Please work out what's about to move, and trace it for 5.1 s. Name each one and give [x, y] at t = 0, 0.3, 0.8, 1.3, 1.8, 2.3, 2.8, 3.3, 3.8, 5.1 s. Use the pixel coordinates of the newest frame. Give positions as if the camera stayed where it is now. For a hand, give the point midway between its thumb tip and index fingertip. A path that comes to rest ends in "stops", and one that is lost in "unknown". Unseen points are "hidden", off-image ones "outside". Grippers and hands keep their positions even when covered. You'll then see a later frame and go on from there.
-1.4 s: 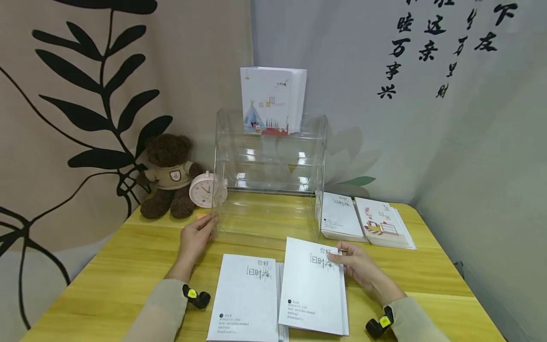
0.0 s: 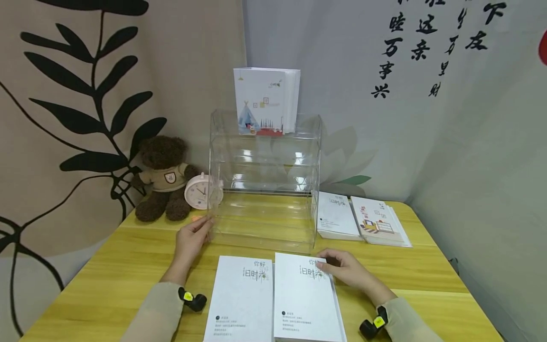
booklet with colorful tent illustration: [266, 102] [266, 102] [266, 102] [266, 102] [266, 102] [266, 102] [265, 104] [262, 111] [263, 113] [295, 107]
right hand: [310, 262] [313, 257] [315, 241] [308, 207] [299, 145] [289, 97] [275, 74] [272, 102] [277, 106] [333, 119]

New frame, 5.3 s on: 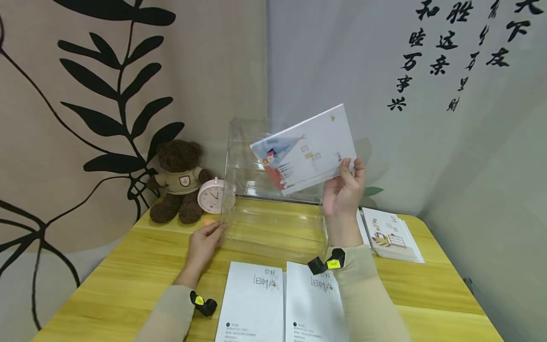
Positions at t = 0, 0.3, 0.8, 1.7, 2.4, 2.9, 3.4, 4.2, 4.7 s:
booklet with colorful tent illustration: [307, 150] [296, 170] [309, 179] [339, 192] [352, 231] [378, 276] [380, 293] [385, 306] [379, 308]
right hand: [345, 158] [336, 169] [348, 178] [378, 189] [379, 213] [393, 247] [390, 260] [384, 273] [379, 273]

